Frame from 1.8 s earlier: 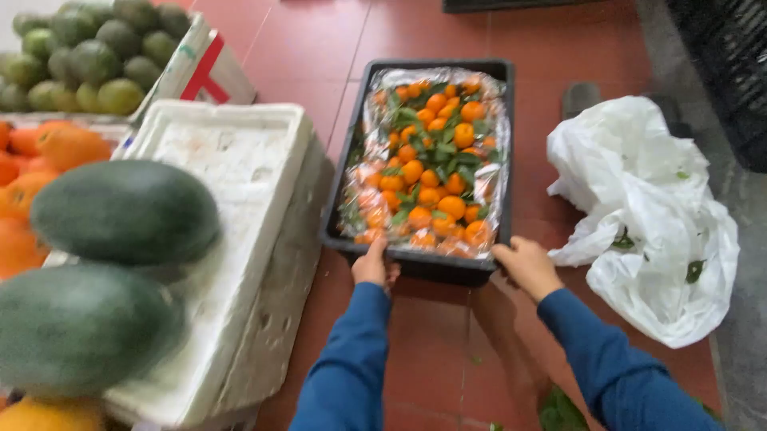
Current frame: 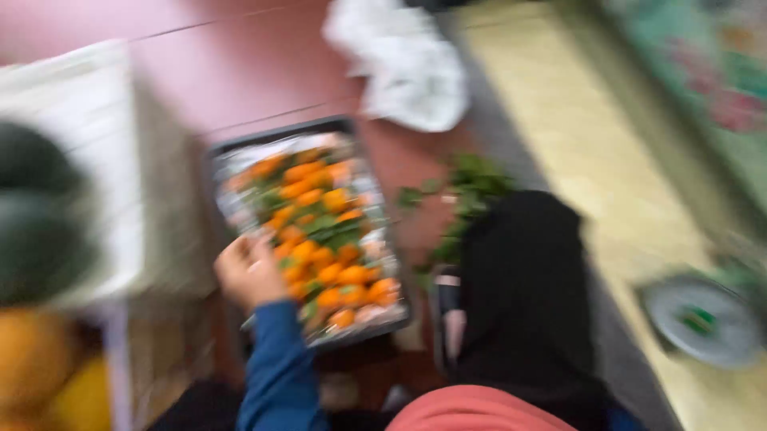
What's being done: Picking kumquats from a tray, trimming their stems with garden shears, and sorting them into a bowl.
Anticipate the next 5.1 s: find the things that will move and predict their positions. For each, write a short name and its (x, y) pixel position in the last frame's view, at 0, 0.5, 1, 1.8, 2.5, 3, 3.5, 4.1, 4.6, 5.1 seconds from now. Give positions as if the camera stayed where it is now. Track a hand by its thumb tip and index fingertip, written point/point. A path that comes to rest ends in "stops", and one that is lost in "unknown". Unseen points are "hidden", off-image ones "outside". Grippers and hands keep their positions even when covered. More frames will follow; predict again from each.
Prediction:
stainless steel bowl: hidden (450, 87) (215, 225) (165, 256) (167, 244) stops
leafy kumquat cluster: hidden hidden hidden hidden hidden hidden hidden (342, 294) (320, 299) (300, 295)
left hand: (253, 251)/(245, 241) (209, 292)/(215, 298) (213, 314)/(218, 312) (217, 307)/(209, 299) (314, 297)/(297, 292) (264, 288)/(260, 285) (228, 287)/(230, 279) (331, 301)/(315, 296) (310, 303)/(305, 298) (285, 278)/(290, 265)

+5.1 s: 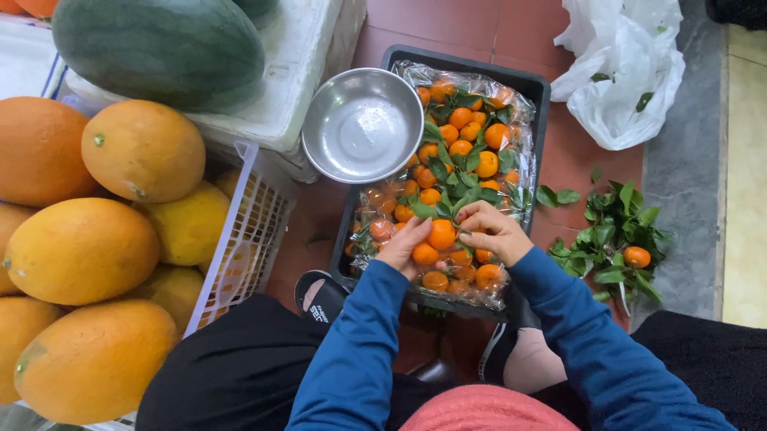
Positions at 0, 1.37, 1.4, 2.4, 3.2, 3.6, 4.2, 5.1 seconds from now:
stainless steel bowl: (362, 126) (370, 139) (371, 140) (383, 170) (383, 171) (381, 165) (355, 175) (359, 207)
leafy kumquat cluster: (435, 242) (373, 126) (374, 127) (407, 169) (405, 168) (405, 163) (380, 170) (383, 202)
large kumquat: (485, 164) (491, 166) (492, 164) (526, 171) (487, 172) (554, 169) (631, 241) (631, 241)
left hand: (432, 219)/(432, 207) (349, 179)/(332, 175) (351, 182)/(334, 175) (344, 192)/(332, 180) (346, 194)/(336, 186) (348, 194)/(343, 187) (318, 196)/(312, 195) (325, 219)/(313, 219)
right hand: (463, 240)/(462, 231) (484, 176)/(487, 155) (484, 173)/(485, 149) (548, 187)/(542, 115) (512, 193)/(518, 119) (576, 188)/(583, 125) (478, 226)/(475, 205) (464, 203)/(457, 166)

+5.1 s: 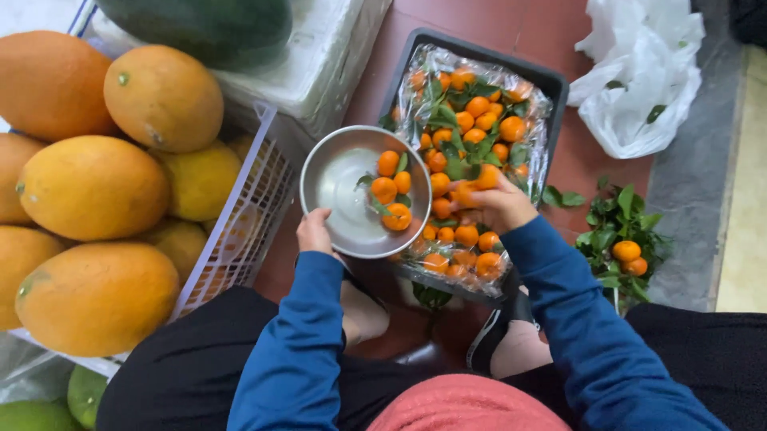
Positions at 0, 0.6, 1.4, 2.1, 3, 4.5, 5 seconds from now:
pair of small kumquats: (476, 186) (379, 202) (383, 201) (385, 200) (388, 200) (393, 200) (396, 202)
sprig of three kumquats: hidden hidden (449, 203) (529, 198) (460, 190) (533, 195) (384, 162)
right hand: (472, 199)/(469, 163) (468, 222)/(468, 192) (445, 219)/(444, 177) (569, 192)/(516, 183) (481, 207)/(459, 153) (574, 161)/(518, 150) (425, 149)/(415, 136)

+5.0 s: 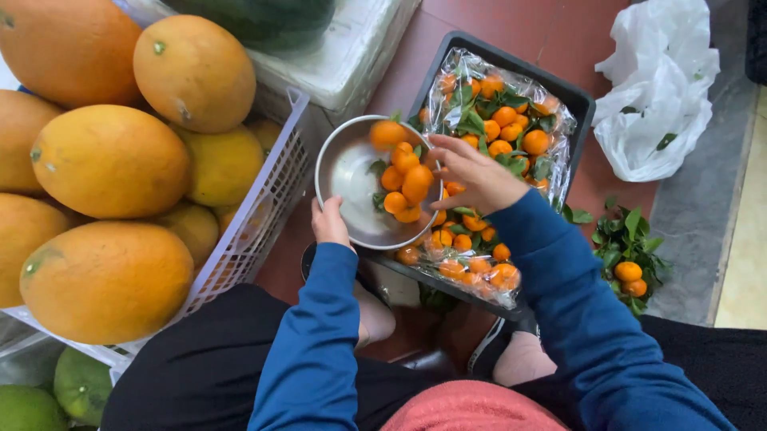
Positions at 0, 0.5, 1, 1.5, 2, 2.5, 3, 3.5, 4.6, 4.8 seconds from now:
sprig of three kumquats: (401, 156) (361, 172) (365, 171) (365, 173) (365, 173) (366, 173) (362, 173) stops
single kumquat: hidden (472, 217) (530, 219) (551, 209) (572, 202) (626, 234) hidden hidden hidden hidden
leafy pair of kumquats: hidden hidden hidden hidden hidden hidden (508, 140) (539, 168) stops
left hand: (338, 190)/(322, 184) (330, 177)/(316, 187) (332, 176)/(319, 181) (332, 175)/(318, 179) (333, 176)/(318, 182) (334, 177)/(321, 182) (329, 178)/(317, 184) (330, 178)/(317, 185) (325, 177)/(316, 185) (324, 175)/(314, 185)
right hand: (448, 147)/(434, 133) (475, 227)/(471, 209) (533, 216)/(544, 217) (579, 213)/(547, 201) (608, 197)/(567, 188) (645, 226)/(630, 232) (498, 149)/(509, 144) (537, 188)/(562, 148) (548, 165)/(521, 131) (559, 162)/(527, 136)

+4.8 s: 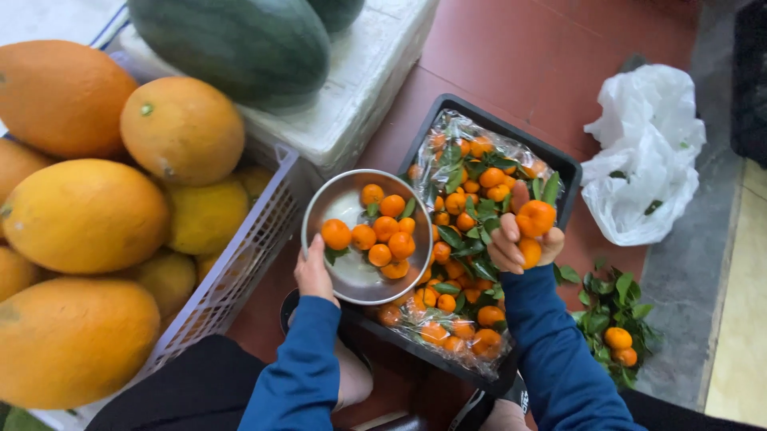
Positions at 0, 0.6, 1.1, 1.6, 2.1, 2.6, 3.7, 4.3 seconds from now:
stainless steel bowl: (367, 237) (370, 233) (368, 232) (366, 232) (368, 234) (371, 230) (391, 242) (366, 208)
leafy pair of kumquats: (532, 232) (369, 210) (358, 200) (356, 200) (359, 203) (360, 199) hidden hidden
handful of leafy kumquats: hidden hidden (484, 206) (462, 195) (521, 176) (533, 182) (393, 235) (336, 191)
left hand: (320, 228)/(311, 233) (323, 222)/(313, 228) (320, 223)/(314, 229) (319, 222)/(314, 228) (322, 225)/(317, 230) (324, 219)/(319, 226) (326, 216)/(318, 227) (242, 214)/(279, 198)
right hand: (556, 231)/(523, 205) (386, 224)/(387, 171) (474, 216)/(485, 183) (453, 199)/(467, 187) (506, 183)/(512, 167) (546, 168)/(530, 162) (401, 270)/(379, 213) (546, 203)/(567, 139)

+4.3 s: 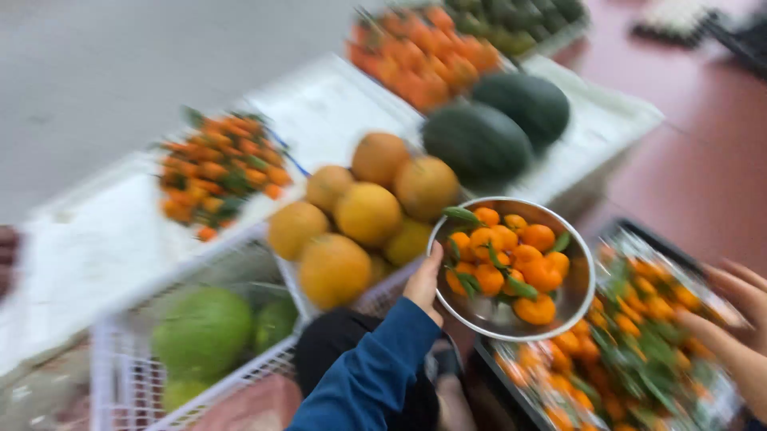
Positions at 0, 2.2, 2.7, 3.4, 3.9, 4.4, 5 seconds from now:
stainless steel bowl: (512, 268) outside (487, 245) (491, 264) (510, 314) stops
leafy pair of kumquats: hidden hidden (669, 327) (660, 326) (669, 314) (668, 314) (698, 339)
left hand: (433, 240)/(453, 243) outside (478, 195)/(476, 190) (484, 226)/(483, 227) (492, 269)/(496, 279) stops
right hand: (677, 311)/(707, 266) (694, 375)/(717, 356) (655, 350)/(664, 331) (663, 338)/(684, 311) (667, 318)/(693, 313) (657, 318)/(686, 318) (726, 339)/(691, 323)

